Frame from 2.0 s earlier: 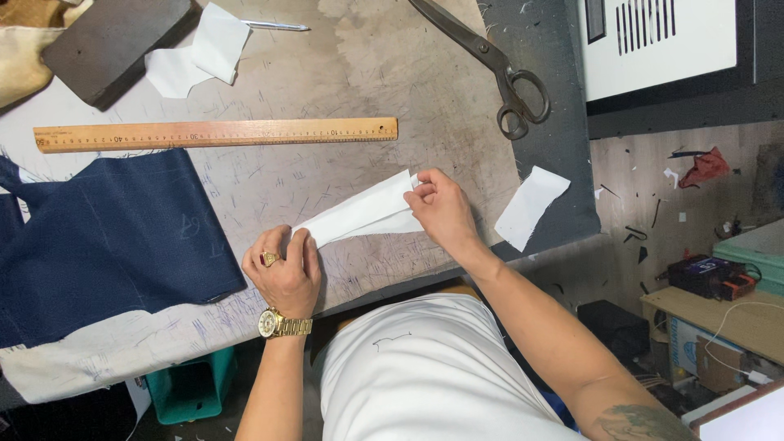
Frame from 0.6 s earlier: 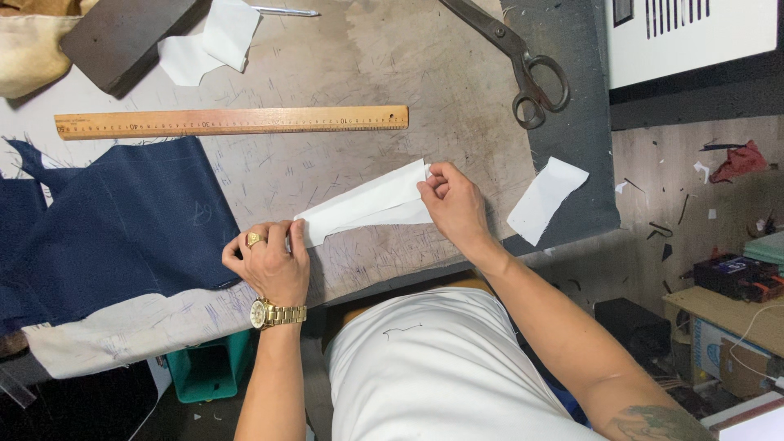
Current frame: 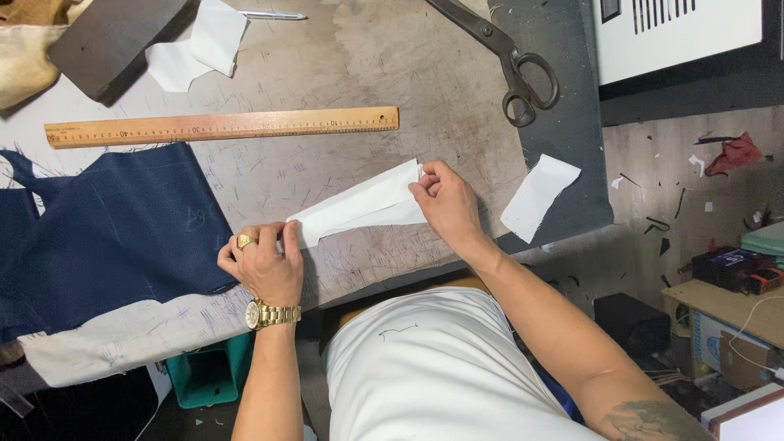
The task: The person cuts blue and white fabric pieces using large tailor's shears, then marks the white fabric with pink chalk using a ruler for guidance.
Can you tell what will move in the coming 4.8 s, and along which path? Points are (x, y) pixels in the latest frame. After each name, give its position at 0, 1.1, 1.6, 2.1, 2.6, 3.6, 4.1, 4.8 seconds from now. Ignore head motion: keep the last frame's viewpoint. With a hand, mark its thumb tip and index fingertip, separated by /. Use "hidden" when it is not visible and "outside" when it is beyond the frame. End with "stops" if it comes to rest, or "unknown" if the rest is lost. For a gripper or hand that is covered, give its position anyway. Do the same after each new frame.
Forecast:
large tailor's shears: (501, 44) (501, 44) (504, 46) (496, 264) (456, 275) (443, 269) (445, 268) (437, 260)
folded white fabric piece: (368, 211) (369, 211) (395, 204) (415, 201) stops
left hand: (293, 220)/(283, 231) (288, 223)/(280, 224) (373, 207)/(388, 195) (390, 201)/(408, 181) stops
right hand: (413, 188)/(422, 174) (438, 171)/(448, 156) (523, 105)/(516, 88) (500, 317)/(508, 324) (456, 324)/(461, 332) (434, 311)/(436, 298) (434, 309)/(438, 303) (423, 302)/(429, 297)

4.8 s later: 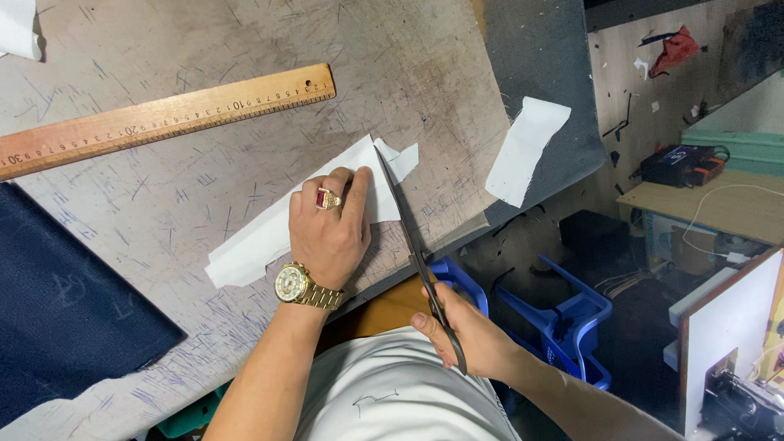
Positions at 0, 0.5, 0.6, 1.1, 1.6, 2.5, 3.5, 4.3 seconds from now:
large tailor's shears: (420, 263) (417, 261) (419, 263) (503, 249) (562, 146) (502, 118) (478, 126) (468, 135)
small white fabric offcut: hidden (407, 158) (407, 158) (445, 157) (455, 206) hidden hidden hidden
left hand: (348, 199)/(362, 168) (348, 199)/(364, 165) (351, 199)/(362, 166) (362, 193)/(365, 176) (466, 210)/(462, 208) (370, 207)/(312, 213) stops
right hand: (413, 315)/(416, 301) (404, 310)/(410, 302) (406, 305)/(411, 303) (519, 297)/(490, 285) (606, 178)/(587, 177) (574, 117)/(546, 123) (549, 130)/(535, 127) (535, 148)/(506, 137)

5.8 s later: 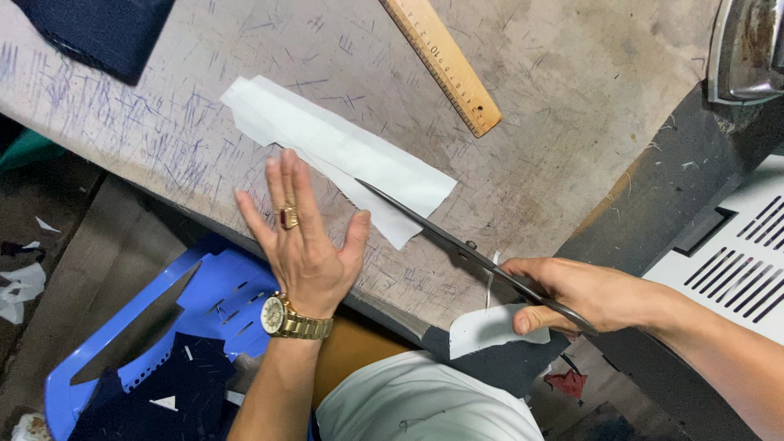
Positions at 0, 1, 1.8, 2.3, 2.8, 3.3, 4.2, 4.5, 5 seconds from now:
large tailor's shears: (480, 258) (449, 235) (442, 213) (457, 233) (514, 296) (550, 305) (534, 318) (504, 311) (513, 312)
left hand: (365, 208)/(296, 170) (355, 194)/(277, 150) (357, 196)/(263, 158) (396, 245)/(356, 224) (175, 267)/(163, 244) (247, 134)/(250, 146) (322, 336)/(301, 346) (385, 219)/(386, 173) (387, 224)/(395, 184)
right hand: (510, 325)/(521, 309) (476, 295)/(481, 281) (477, 274)/(501, 261) (489, 296)/(513, 287) (548, 372)/(522, 358) (568, 370)/(537, 361) (548, 382)/(534, 383) (514, 370)/(508, 363) (522, 372)/(511, 354)

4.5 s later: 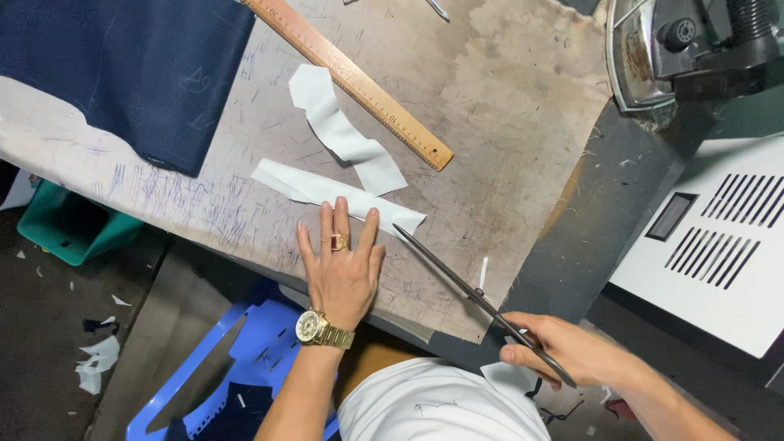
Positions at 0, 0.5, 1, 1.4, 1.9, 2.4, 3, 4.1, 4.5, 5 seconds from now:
large tailor's shears: (486, 306) (496, 307) (490, 299) (491, 295) (444, 188) (417, 141) (396, 229) (380, 337) (535, 353) (545, 335)
rectangular white fabric scrap: (510, 376) (510, 376) (510, 376) (510, 376) (510, 376) (510, 376) (510, 376) (510, 376) (510, 376) (514, 352)
white fabric end offcut: hidden hidden hidden hidden hidden hidden (268, 170) (302, 165) hidden hidden
left hand: (381, 245)/(375, 211) (384, 250)/(383, 217) (380, 240)/(374, 208) (377, 235)/(363, 204) (374, 239)/(344, 209) (372, 234)/(347, 207) (294, 259)/(285, 238) (307, 183)/(298, 177) (334, 378)/(335, 354) (466, 290)/(471, 292)
right hand: (498, 351)/(500, 351) (506, 353)/(503, 344) (502, 348)/(506, 348) (504, 340)/(496, 336) (474, 234)/(483, 219) (469, 179)/(463, 147) (426, 278)/(409, 256) (368, 394)/(375, 391) (497, 385)/(520, 356) (516, 360)/(552, 367)

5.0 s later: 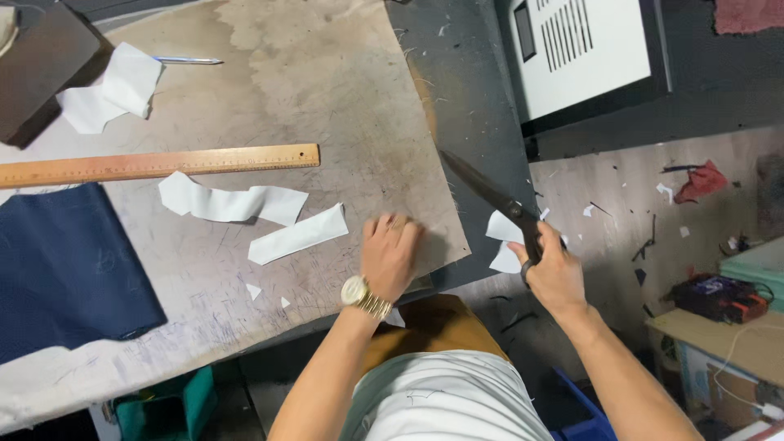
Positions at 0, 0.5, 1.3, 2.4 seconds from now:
large tailor's shears: (512, 209) (445, 100) (313, 195) (362, 141)
rectangular white fabric scrap: (506, 241) (444, 144) (425, 140) (425, 140)
left hand: (416, 233)/(417, 232) (385, 325)/(390, 313) (344, 261)/(327, 231) (273, 233)/(268, 240)
right hand: (508, 246)/(537, 227) (449, 156)/(463, 129) (338, 236)/(335, 213) (376, 195)/(389, 160)

